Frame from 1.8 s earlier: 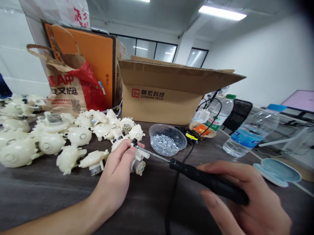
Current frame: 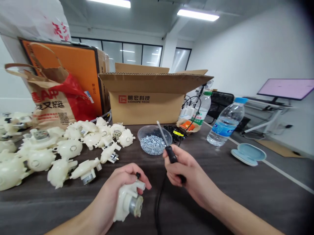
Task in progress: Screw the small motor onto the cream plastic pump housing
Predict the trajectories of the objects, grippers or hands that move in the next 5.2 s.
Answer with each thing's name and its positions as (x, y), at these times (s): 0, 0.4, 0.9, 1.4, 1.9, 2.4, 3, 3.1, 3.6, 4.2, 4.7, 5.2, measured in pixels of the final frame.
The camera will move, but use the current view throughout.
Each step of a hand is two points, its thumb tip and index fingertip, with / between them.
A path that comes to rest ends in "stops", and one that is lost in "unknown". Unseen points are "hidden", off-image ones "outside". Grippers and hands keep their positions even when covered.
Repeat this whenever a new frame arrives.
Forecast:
black-handled screwdriver: (171, 154) (157, 180) (173, 165) (168, 173) (165, 185) (160, 192) (161, 168) (163, 162) (165, 160) (163, 162) (162, 164) (161, 164)
cream plastic pump housing with motor: (129, 200) (136, 218) (131, 209) (139, 211) (140, 213) (139, 215) (132, 205) (129, 199) (115, 177) (116, 176) stops
small black fitting with screw: (138, 176) (148, 194) (158, 174) (153, 182) (153, 193) (149, 200) (140, 185) (135, 178) (118, 159) stops
left hand: (138, 175)/(145, 181) (150, 187)/(152, 192) (136, 181)/(144, 182) (151, 213)/(152, 191) (145, 219)/(151, 196) (145, 228)/(156, 213) (139, 208)/(146, 185) (137, 198)/(141, 179) (125, 168)/(120, 156) (124, 169)/(119, 155) (124, 168)/(119, 155) (122, 167)/(117, 153)
right hand: (165, 167)/(166, 158) (145, 202)/(150, 198) (159, 177)/(158, 175) (154, 182)/(152, 179) (151, 195)/(150, 196) (152, 196)/(157, 194) (156, 175)/(161, 174) (160, 168)/(160, 164) (170, 159)/(172, 160) unknown

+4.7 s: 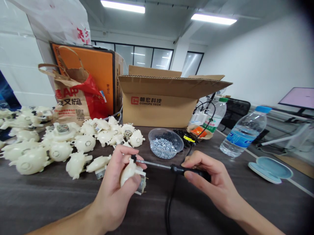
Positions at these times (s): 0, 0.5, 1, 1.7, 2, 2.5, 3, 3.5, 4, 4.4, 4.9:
black-handled screwdriver: (177, 169) (175, 169) (174, 164) (172, 163) (171, 162) (170, 160) (170, 159) (168, 157) stops
cream plastic pump housing with motor: (132, 175) (131, 174) (130, 171) (130, 170) (129, 170) (127, 169) (126, 168) stops
small black fitting with screw: (134, 157) (133, 156) (131, 154) (130, 154) (129, 154) (127, 152) (126, 151) (125, 151) stops
left hand: (140, 169)/(134, 155) (137, 168)/(132, 153) (137, 167)/(134, 151) (137, 167)/(133, 153) (136, 166)/(131, 152) (136, 162)/(134, 150) (135, 162)/(133, 150) (134, 160)/(132, 150) stops
right hand: (183, 169)/(185, 169) (181, 170)/(182, 169) (181, 164)/(179, 161) (178, 164)/(178, 160) (187, 163)/(186, 161) (185, 158)/(179, 156) (190, 158)/(185, 159) (189, 153)/(188, 167) (187, 155)/(186, 172) (186, 156)/(185, 173) (186, 157)/(184, 168)

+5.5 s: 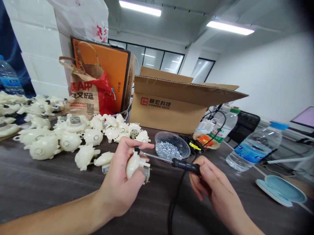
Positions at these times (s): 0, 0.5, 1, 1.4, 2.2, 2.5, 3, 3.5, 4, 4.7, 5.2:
right hand: (199, 161)/(196, 178) (198, 165)/(193, 167) (197, 165)/(192, 168) (199, 165)/(191, 170) (196, 166)/(190, 168) (199, 165)/(194, 166) (200, 164)/(194, 167) (201, 165)/(194, 167) (200, 166)/(193, 171) (198, 168)/(191, 175) (197, 166)/(191, 174)

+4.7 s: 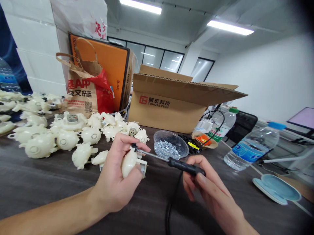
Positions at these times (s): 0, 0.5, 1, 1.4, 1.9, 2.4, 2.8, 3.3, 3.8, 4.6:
right hand: (197, 167)/(189, 174) (196, 165)/(189, 173) (197, 163)/(192, 182) (195, 163)/(191, 182) (194, 164)/(187, 174) (195, 165)/(188, 171) (195, 165)/(189, 179) (199, 166)/(197, 188) (199, 166)/(194, 179) (199, 175)/(190, 172)

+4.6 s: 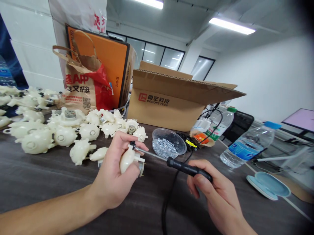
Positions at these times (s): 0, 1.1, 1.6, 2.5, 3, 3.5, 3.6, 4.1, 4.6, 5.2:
black-handled screwdriver: (174, 163) (174, 165) (172, 163) (177, 167) (177, 167) (177, 167) (177, 167) (178, 172) (176, 171) (172, 172)
cream plastic pump housing with motor: (130, 161) (130, 161) (130, 158) (130, 161) (130, 162) (130, 160) (131, 161) (131, 163) (130, 162) (141, 180)
small black fitting with screw: (132, 144) (132, 144) (132, 141) (134, 144) (133, 144) (134, 143) (135, 144) (135, 146) (133, 145) (150, 161)
left hand: (139, 159)/(137, 144) (139, 157)/(136, 143) (140, 155)/(136, 141) (139, 159)/(136, 144) (139, 161)/(137, 145) (140, 158)/(136, 143) (140, 159)/(137, 145) (139, 161)/(138, 146) (139, 159)/(137, 144) (147, 164)/(146, 160)
right hand: (195, 172)/(187, 169) (192, 177)/(188, 171) (190, 177)/(189, 169) (198, 180)/(191, 172) unknown

